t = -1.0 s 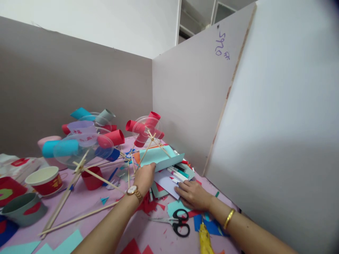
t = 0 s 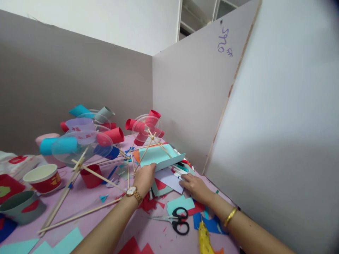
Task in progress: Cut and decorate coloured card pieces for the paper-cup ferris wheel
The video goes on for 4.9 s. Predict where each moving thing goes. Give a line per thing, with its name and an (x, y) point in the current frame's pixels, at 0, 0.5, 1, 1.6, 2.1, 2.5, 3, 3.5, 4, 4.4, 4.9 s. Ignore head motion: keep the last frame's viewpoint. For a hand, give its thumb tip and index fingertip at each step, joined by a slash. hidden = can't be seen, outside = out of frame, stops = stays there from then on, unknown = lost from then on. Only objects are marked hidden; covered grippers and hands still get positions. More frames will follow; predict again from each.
wooden stick wheel stand: (154, 150) (154, 150) (154, 150) (154, 150) (154, 150) (154, 150) (154, 150) (150, 156) (153, 157) (153, 157) (151, 154)
stack of large turquoise card sheets: (160, 157) (160, 156) (160, 157) (162, 168) (161, 167) (159, 164) (159, 166) (160, 168) (159, 171) stops
lilac card piece: (169, 179) (170, 178) hidden hidden hidden hidden hidden hidden (178, 190) stops
left hand: (157, 173)/(155, 169) (156, 172)/(154, 168) (157, 174)/(155, 170) (147, 191)/(150, 181) (128, 241)/(138, 231) (131, 239)/(140, 231) (139, 223)/(146, 212) (143, 175)/(141, 167) (143, 173)/(140, 168) unknown
right hand: (185, 185)/(180, 187) (181, 179)/(178, 182) (159, 180)/(159, 175) (162, 183)/(158, 176) (159, 195)/(159, 193) (162, 177)/(163, 184) (166, 172)/(163, 176) (166, 177)/(165, 182) (169, 170)/(168, 171) (171, 160)/(172, 157) (169, 159)/(169, 158)

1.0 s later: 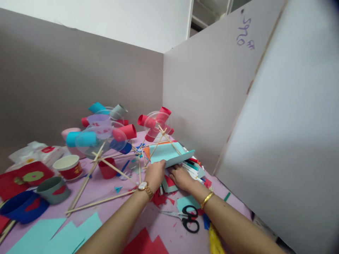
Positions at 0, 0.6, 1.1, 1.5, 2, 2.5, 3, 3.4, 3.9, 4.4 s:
red paper-cup wheel: (156, 124) (156, 124) (156, 124) (156, 124) (156, 124) (155, 126) (156, 126) (155, 127) (155, 125) (160, 115)
wooden stick wheel stand: (163, 145) (163, 145) (163, 145) (163, 145) (163, 145) (160, 152) (163, 153) (162, 153) (161, 150) (165, 142)
stack of large turquoise card sheets: (169, 154) (172, 164) (171, 164) (169, 161) (169, 163) (170, 165) (169, 168) stops
left hand: (168, 170)/(165, 166) (158, 185)/(161, 176) (141, 230)/(150, 221) (144, 228)/(152, 222) (151, 214)/(157, 205) (154, 170)/(152, 162) (154, 168)/(151, 163) unknown
right hand: (169, 176)/(168, 172) (172, 179)/(168, 173) (169, 190)/(169, 189) (172, 173)/(173, 180) (176, 168)/(173, 173) (176, 174)/(175, 178) (179, 167)/(178, 168) (180, 157)/(182, 155) (178, 156)/(179, 156) (183, 151)/(183, 152)

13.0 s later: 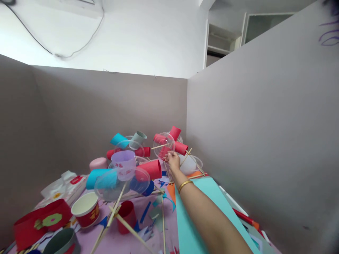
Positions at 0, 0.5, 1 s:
red paper-cup wheel: hidden (170, 131) (181, 130)

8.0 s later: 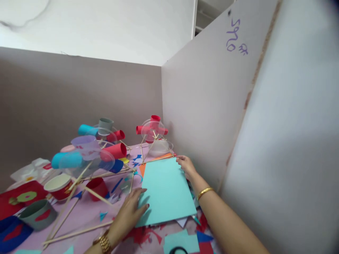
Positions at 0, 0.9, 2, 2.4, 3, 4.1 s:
stack of large turquoise card sheets: (166, 190) (165, 180) (158, 184) (156, 185) stops
lilac card piece: (182, 222) (182, 222) (194, 204) (197, 199) (194, 200) (198, 207)
left hand: (148, 204)/(148, 190) (157, 212)/(163, 207) (180, 206)/(175, 184) (188, 223)/(186, 191) (187, 214)/(193, 196) (188, 208)/(191, 194)
right hand: (176, 156)/(176, 155) (201, 198)/(199, 198) (187, 206)/(186, 195) (199, 191)/(198, 189) (194, 195)/(196, 192) (202, 195)/(200, 198)

